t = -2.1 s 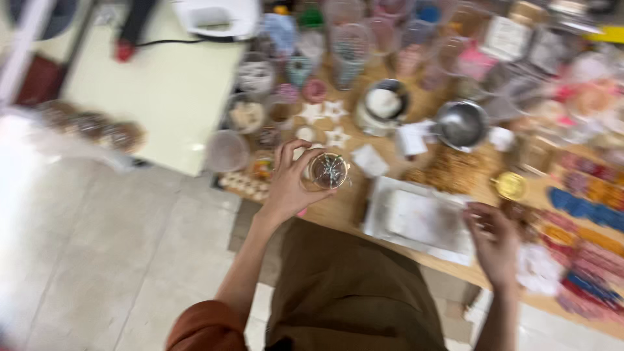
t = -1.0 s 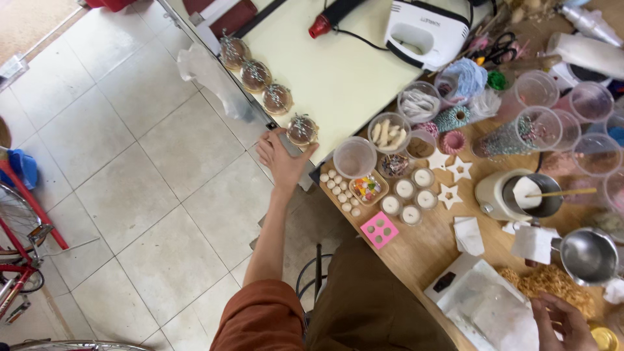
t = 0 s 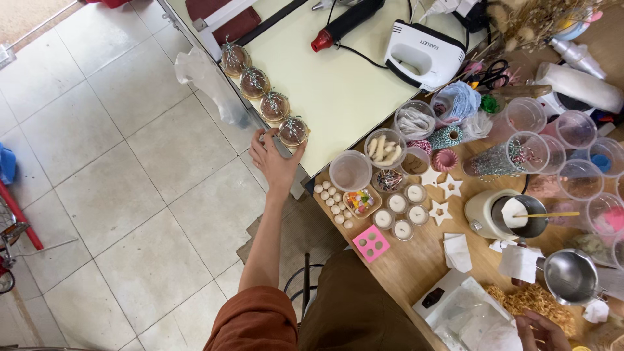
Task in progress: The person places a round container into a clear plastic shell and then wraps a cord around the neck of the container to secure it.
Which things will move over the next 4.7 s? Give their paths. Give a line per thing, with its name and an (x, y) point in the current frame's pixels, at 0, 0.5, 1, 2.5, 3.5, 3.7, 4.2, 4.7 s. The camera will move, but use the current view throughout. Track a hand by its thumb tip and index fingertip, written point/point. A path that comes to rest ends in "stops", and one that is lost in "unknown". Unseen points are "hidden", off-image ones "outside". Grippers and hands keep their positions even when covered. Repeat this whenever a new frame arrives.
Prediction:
domed candle package tied with twine: (293, 132) (309, 120) stops
left hand: (305, 145)/(277, 130) (308, 154)/(262, 132) (424, 183)/(416, 178) (244, 114)/(249, 108) (212, 78)/(220, 76) (205, 76)/(205, 74) unknown
right hand: (520, 312)/(528, 315) (522, 315)/(528, 307) outside/(538, 346) (566, 337)/(572, 340) (589, 336)/(591, 338) (595, 347)/(598, 348) outside outside

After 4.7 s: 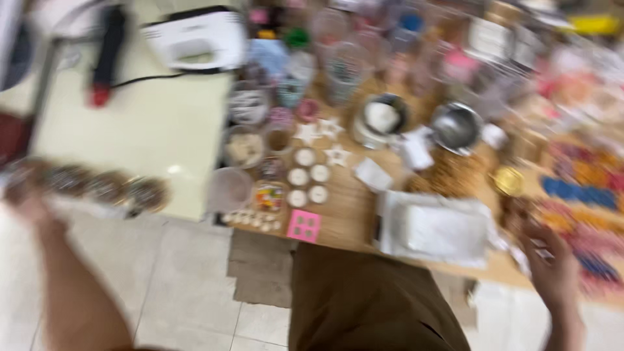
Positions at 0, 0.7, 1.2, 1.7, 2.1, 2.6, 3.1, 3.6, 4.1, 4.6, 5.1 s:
stack of gold bases: (508, 181) (508, 181) (508, 181) (508, 181) (497, 176) (523, 172) (499, 232) (382, 194) (410, 220) (516, 189) (503, 168)
single round gold base: hidden hidden hidden hidden hidden hidden (450, 235) (415, 219) (401, 214) stops
left hand: (22, 162)/(11, 165) (32, 167)/(2, 179) (16, 169)/outside (312, 192)/(279, 178) (390, 206)/(382, 185) (480, 223)/(485, 168) (490, 266)/(515, 215) (388, 223)/(371, 152) (411, 239)/(398, 175) (422, 209)/(415, 181) (410, 203)/(403, 180)
right hand: (523, 240)/(528, 232) (445, 187)/(449, 175) (455, 188)/(459, 179) (540, 214)/(547, 205) (483, 181)/(516, 174) (515, 187)/(532, 164) (498, 263)/(503, 204) (436, 243)/(441, 193) (440, 262)/(467, 194) (503, 209)/(526, 179) (486, 167)/(511, 159)

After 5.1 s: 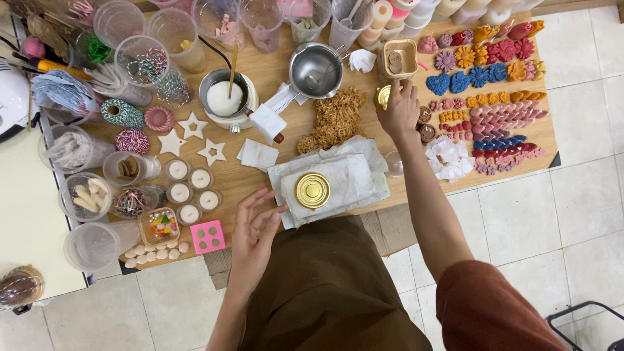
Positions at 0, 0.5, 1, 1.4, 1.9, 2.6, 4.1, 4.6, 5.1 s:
stack of gold bases: (387, 97) (387, 103) (388, 110) stops
tuft of tan shredded paper: (349, 101) (354, 99) (380, 93) (338, 169) (302, 186) (303, 202) (302, 199) (301, 208) (301, 209)
left hand: (277, 215)/(265, 190) (281, 224)/(272, 199) (288, 224)/(280, 196) (296, 163)/(308, 111) (288, 169)/(303, 153) (287, 164)/(307, 160) (292, 169)/(317, 165) (293, 171)/(326, 169) (284, 173)/(325, 163)
right hand: (377, 99)/(393, 81) (362, 91)/(367, 90) (407, 74)/(395, 68) (373, 138)/(362, 125) (325, 226)/(324, 182) (302, 229)/(298, 191) (318, 232)/(311, 208) (309, 223)/(301, 213) (303, 226)/(299, 205)

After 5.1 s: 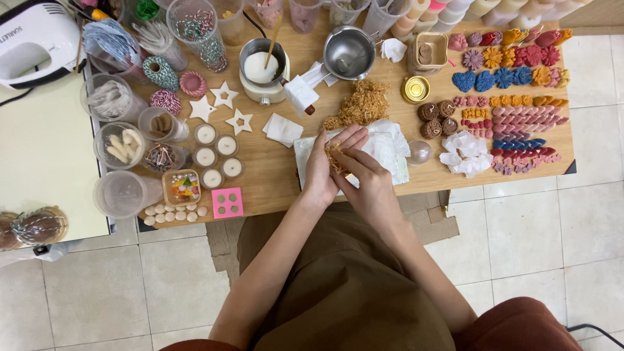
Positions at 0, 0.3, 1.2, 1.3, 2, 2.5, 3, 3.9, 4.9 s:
tuft of tan shredded paper: (335, 158) (352, 155) (338, 162) stops
left hand: (320, 127)/(359, 123) (307, 133)/(312, 124) (331, 168)/(332, 163) (332, 167)/(333, 164) (331, 170)/(334, 161) (331, 168)/(325, 143) (329, 164)/(328, 157) (329, 165)/(331, 152) (319, 170)/(318, 163)
right hand: (336, 174)/(335, 151) (353, 164)/(356, 147) (347, 170)/(340, 154) (345, 174)/(340, 154) (347, 165)/(344, 150) (342, 168)/(338, 157) (342, 167)/(340, 154) (343, 165)/(343, 148) (360, 183)/(362, 169)

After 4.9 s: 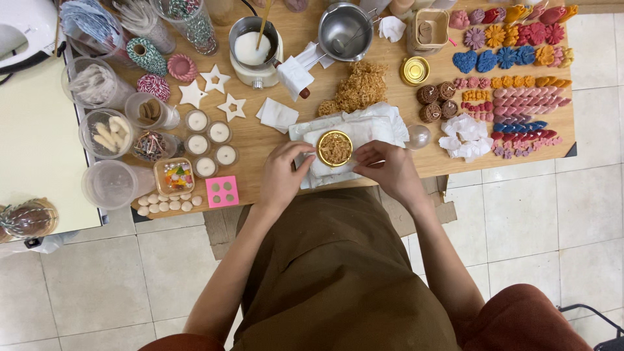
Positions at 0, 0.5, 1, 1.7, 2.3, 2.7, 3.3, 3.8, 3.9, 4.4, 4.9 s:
left hand: (313, 156)/(312, 149) (325, 153)/(330, 141) (328, 155)/(329, 150) (329, 161)/(329, 155) (328, 154)/(322, 137) (327, 149)/(326, 144) (327, 157)/(327, 141) (324, 164)/(326, 155) (324, 161)/(326, 150) (318, 165)/(313, 158) (330, 177)/(324, 158)
right hand: (356, 169)/(358, 154) (344, 153)/(346, 141) (340, 155)/(335, 143) (341, 154)/(335, 143) (339, 152)/(338, 128) (337, 149)/(332, 137) (341, 158)/(332, 142) (342, 161)/(334, 145) (341, 163)/(333, 143) (357, 149)/(352, 140) (339, 157)/(338, 147)

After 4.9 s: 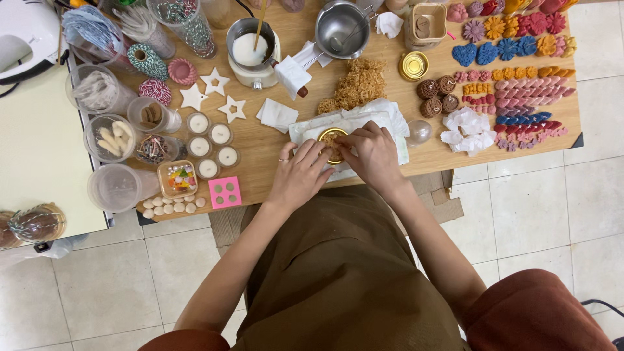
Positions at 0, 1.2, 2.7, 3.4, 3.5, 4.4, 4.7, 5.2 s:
round brown candle: (446, 85) (446, 85) (445, 90) (382, 111) (358, 137) (342, 148) stops
left hand: (333, 170)/(327, 151) (330, 169)/(332, 150) (329, 155)/(317, 129) (323, 161)/(313, 136) (323, 167)/(314, 141) (327, 177)/(324, 158) (334, 173)/(329, 154) (355, 150)/(352, 130)
right hand: (341, 149)/(340, 139) (348, 142)/(344, 134) (422, 103)/(440, 81) (386, 119)/(398, 93) (363, 146)/(367, 118) (343, 163)/(339, 135) (386, 107)/(391, 86) (425, 31)/(433, 20)

